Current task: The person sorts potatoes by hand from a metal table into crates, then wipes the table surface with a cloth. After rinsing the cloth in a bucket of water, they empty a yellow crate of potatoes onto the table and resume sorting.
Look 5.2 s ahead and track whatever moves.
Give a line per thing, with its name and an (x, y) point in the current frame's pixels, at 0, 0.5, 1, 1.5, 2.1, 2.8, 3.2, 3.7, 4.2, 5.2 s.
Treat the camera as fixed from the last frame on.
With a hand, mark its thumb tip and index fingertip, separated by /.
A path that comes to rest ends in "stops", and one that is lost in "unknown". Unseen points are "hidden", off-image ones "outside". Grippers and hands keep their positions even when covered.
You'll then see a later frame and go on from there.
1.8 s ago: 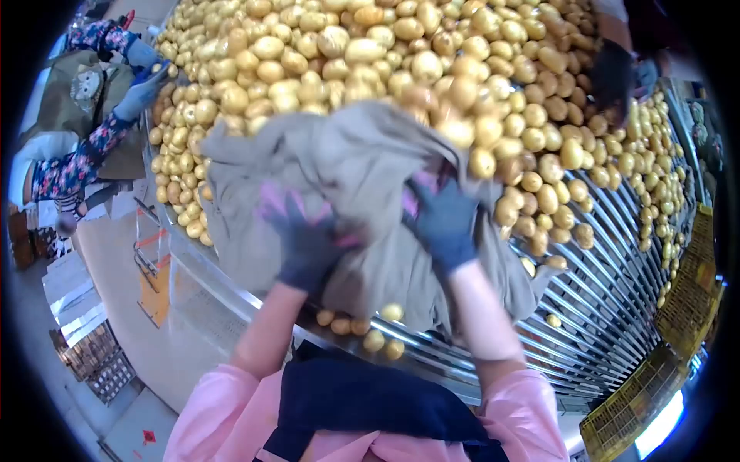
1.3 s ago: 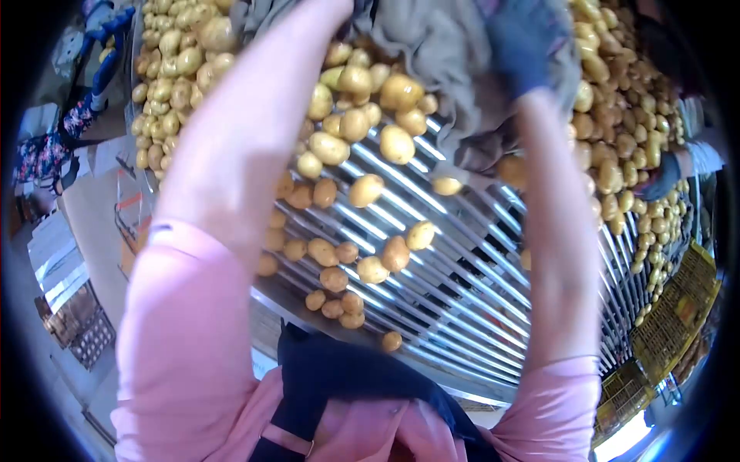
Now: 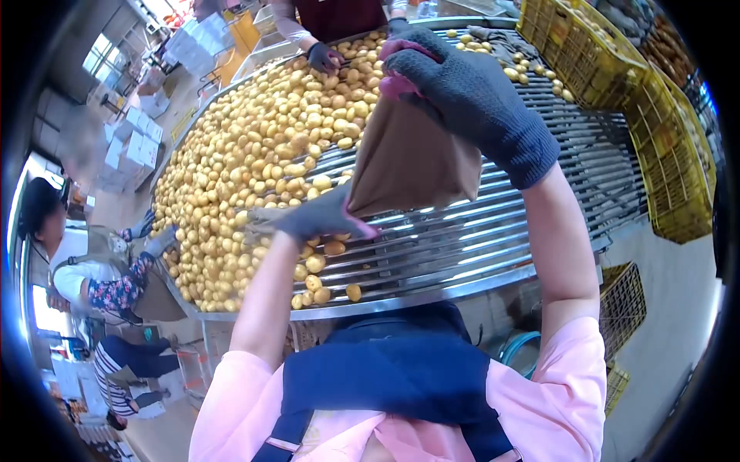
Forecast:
gray-brown cloth: (410, 156) (317, 143) (275, 190) (282, 199) (427, 338) (544, 446) (563, 411) (540, 366) (516, 364) (521, 357)
left hand: (376, 229)/(383, 190) (277, 78)/(283, 52) (169, 108)/(247, 7) (245, 187)/(284, 177) (456, 322)/(481, 321) (556, 383)/(559, 384) (561, 381)/(562, 372) (537, 364)/(542, 358) (520, 354)/(528, 347) (519, 358)/(517, 355)
right hand: (392, 92)/(389, 67) (446, 188)/(458, 125) (369, 242)/(389, 139) (296, 212)/(281, 163) (422, 403)/(488, 367) (551, 447)/(550, 436) (567, 414)/(564, 402) (537, 378)/(542, 372) (527, 364)/(531, 362) (522, 361)/(521, 360)

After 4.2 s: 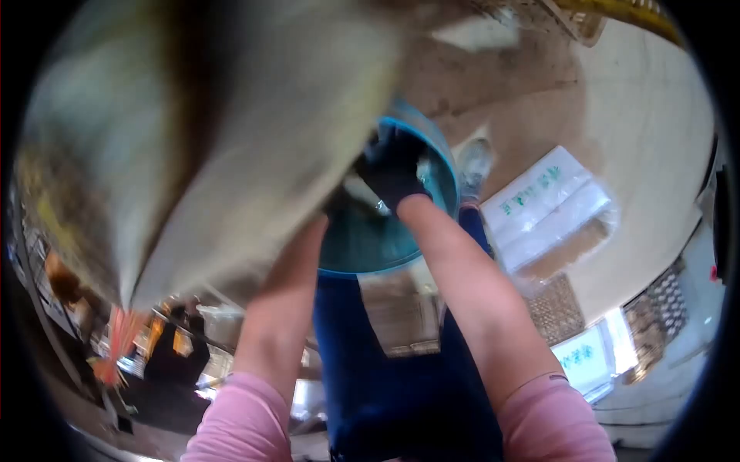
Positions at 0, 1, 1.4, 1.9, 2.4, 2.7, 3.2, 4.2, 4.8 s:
gray-brown cloth: (365, 191) (342, 182) (348, 164) (333, 185) (343, 180) (338, 206) (359, 159) (359, 203) (351, 223)
left hand: (343, 160)/(325, 129) (344, 198)/(343, 179) (319, 221)/(321, 206) (330, 178)/(341, 159) (302, 191)/(306, 180) (307, 199)/(326, 188) (317, 196)/(304, 175) (325, 212)/(343, 199) (323, 243)/(312, 214)
right hand: (372, 143)/(367, 117) (350, 193)/(355, 173) (382, 176)/(381, 144) (319, 213)/(321, 195) (370, 183)/(377, 163) (347, 218)/(348, 183) (377, 161)/(392, 135) (384, 185)/(402, 139) (361, 227)/(344, 212)

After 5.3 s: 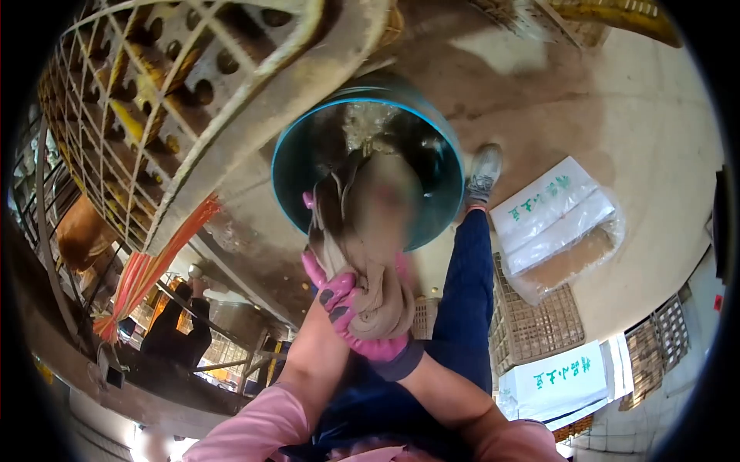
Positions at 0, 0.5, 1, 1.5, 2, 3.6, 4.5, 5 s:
gray-brown cloth: (368, 266) (389, 204) (368, 182) (366, 206) (372, 249) (434, 277) outside (192, 405)
left hand: (343, 205)/(356, 183) (376, 172)/(376, 151) (352, 171)/(359, 166) (344, 189)/(331, 171) (334, 269)/(330, 242) (374, 261)/(388, 241) outside (289, 433)/(289, 436)
right hand: (395, 258)/(339, 250) (395, 209)/(382, 198) (376, 203)/(380, 188) (388, 191)/(396, 165) (417, 204)/(382, 202) (498, 268)/(463, 245) unknown

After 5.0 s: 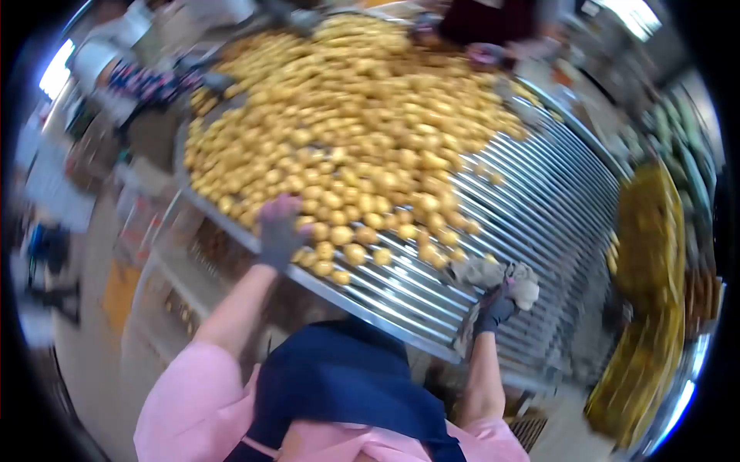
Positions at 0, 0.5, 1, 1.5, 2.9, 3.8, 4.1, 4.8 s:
gray-brown cloth: (495, 283) (355, 149) (583, 205) (575, 270) (495, 169) (374, 160) (382, 165) (385, 169)
left hand: (309, 227)/(297, 201) (320, 214)/(301, 190) (311, 209)/(308, 185) (460, 237)/(467, 212) (357, 267)/(366, 231) (315, 177)/(315, 163) (417, 213)/(412, 189) (411, 208)/(409, 190)
right hand: (504, 275)/(505, 276) (353, 146)/(366, 148) (619, 239)/(617, 223) (598, 281)/(595, 291) (493, 190)/(490, 194) (395, 185)/(397, 190) (546, 232)/(554, 224) (605, 227)/(611, 227)

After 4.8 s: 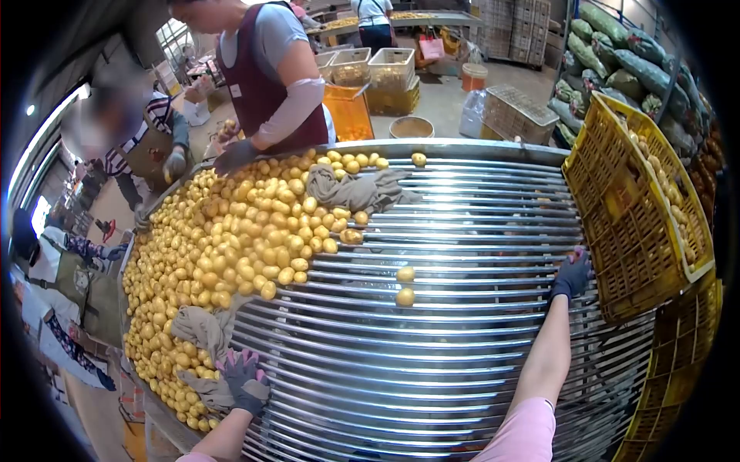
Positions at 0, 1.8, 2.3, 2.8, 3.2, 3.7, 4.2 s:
gray-brown cloth: (210, 352) hidden (200, 371) (206, 368) (202, 400) stops
yellow plastic crate: (676, 370) (676, 370) hidden hidden hidden outside outside

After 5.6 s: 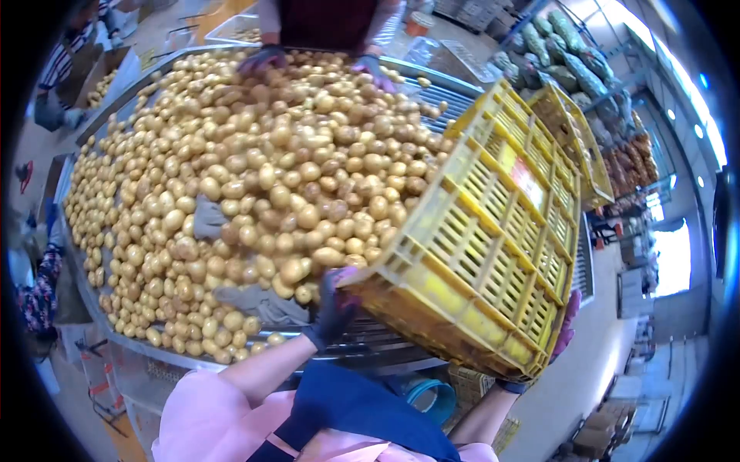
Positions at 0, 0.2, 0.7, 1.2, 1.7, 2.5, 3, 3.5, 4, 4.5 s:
yellow plastic crate: (480, 237) (482, 225) (488, 240) (490, 257) (506, 256) (606, 411) outside outside outside outside
left hand: (352, 296)/(349, 276) (324, 281)/(321, 270) (393, 311)/(387, 290) (394, 315)/(394, 299) (391, 331)/(402, 303) (512, 419)/(519, 395) outside outside outside outside
right hand: (573, 336)/(579, 295) (579, 324)/(590, 280) (391, 347)/(392, 259) (570, 273)/(587, 262) (577, 268)/(578, 248) outside outside outside outside outside

